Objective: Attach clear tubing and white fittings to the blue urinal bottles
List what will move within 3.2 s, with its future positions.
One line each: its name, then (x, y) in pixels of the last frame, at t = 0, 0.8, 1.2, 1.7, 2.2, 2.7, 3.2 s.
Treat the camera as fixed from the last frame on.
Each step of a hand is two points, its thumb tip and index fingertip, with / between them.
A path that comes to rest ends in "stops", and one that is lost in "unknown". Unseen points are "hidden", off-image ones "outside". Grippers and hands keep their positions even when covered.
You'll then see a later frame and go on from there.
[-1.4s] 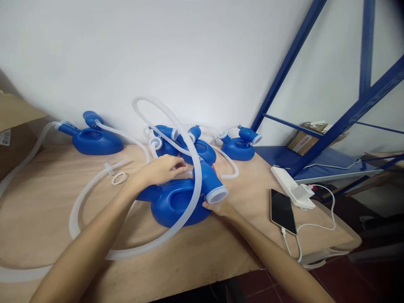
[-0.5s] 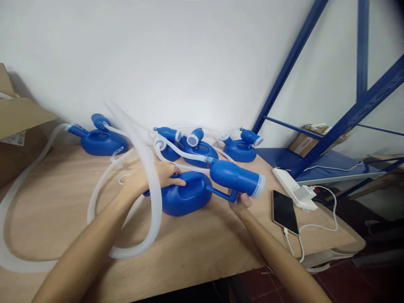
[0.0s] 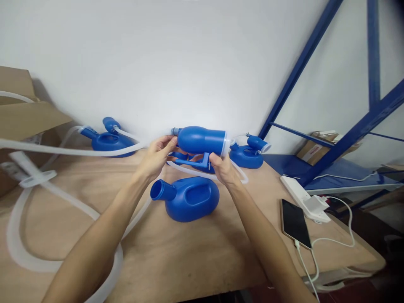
blue funnel cup with handle: (201, 141) (216, 146) (205, 154) (201, 154) (196, 153) (186, 156) (175, 152)
clear tube with white fitting: (82, 152) (91, 194) (81, 198) (99, 181) (104, 184) (97, 183) (97, 183)
white round cap: (226, 145) (240, 151) (229, 153) (224, 152) (218, 153) (208, 155) (196, 150)
left hand: (183, 135)/(182, 141) (174, 151)/(171, 155) (177, 159)/(175, 146) (184, 157)/(168, 161) (184, 160)/(184, 137) (192, 169)/(187, 146) (179, 163)/(177, 139)
right hand: (209, 152)/(195, 141) (219, 160)/(222, 138) (213, 165)/(214, 145) (207, 164)/(214, 148) (200, 165)/(210, 146) (193, 169)/(201, 147) (196, 153)/(192, 134)

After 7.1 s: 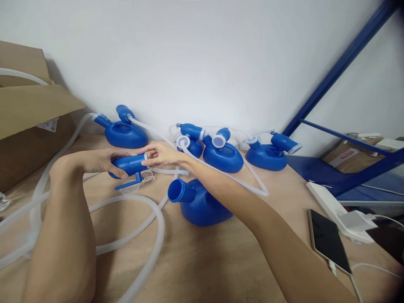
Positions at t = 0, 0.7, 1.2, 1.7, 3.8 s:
blue urinal bottle: (205, 206) (205, 206) (211, 203) (214, 212) (266, 213)
blue funnel cup with handle: (129, 164) (119, 152) (193, 153) (238, 192) (289, 195)
clear tube with white fitting: (155, 209) (155, 209) (155, 209) (155, 209) (82, 274)
white round cap: (147, 159) (152, 167) (148, 174) stops
left hand: (129, 176)/(139, 159) (126, 162)/(119, 149) (184, 171)/(190, 136) (207, 181)/(239, 179) (134, 155)/(133, 155)
right hand: (141, 166)/(135, 158) (145, 172)/(140, 167) (218, 195)/(205, 173) (229, 193)/(218, 179) (129, 224)/(105, 242)

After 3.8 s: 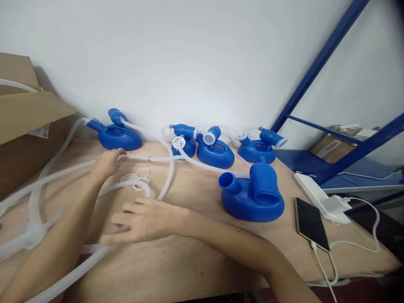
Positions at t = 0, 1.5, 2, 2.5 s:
clear tube with white fitting: (82, 269) (113, 218) stops
blue urinal bottle: (119, 138) (119, 138) (133, 143) (144, 148)
blue funnel cup with handle: (116, 116) (116, 116) (133, 121) (146, 125)
clear tube with white fitting: (44, 173) (101, 230) hidden (205, 219)
right hand: (125, 221)/(103, 239) (164, 166)/(166, 169) (170, 170)/(171, 179) (211, 137)/(199, 146)

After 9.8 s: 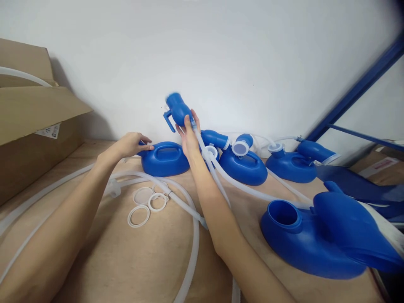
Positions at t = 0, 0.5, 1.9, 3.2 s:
blue funnel cup with handle: (179, 110) (158, 130) (154, 120) (165, 126)
clear tube with white fitting: (222, 189) (227, 190) (235, 194) (261, 195)
white round cap: hidden (136, 128) hidden (139, 151)
left hand: (155, 147)/(152, 141) (146, 117)/(137, 122) unknown
right hand: (186, 116)/(188, 109) (171, 122)/(164, 118) (169, 97)/(165, 107) (176, 106)/(170, 109)

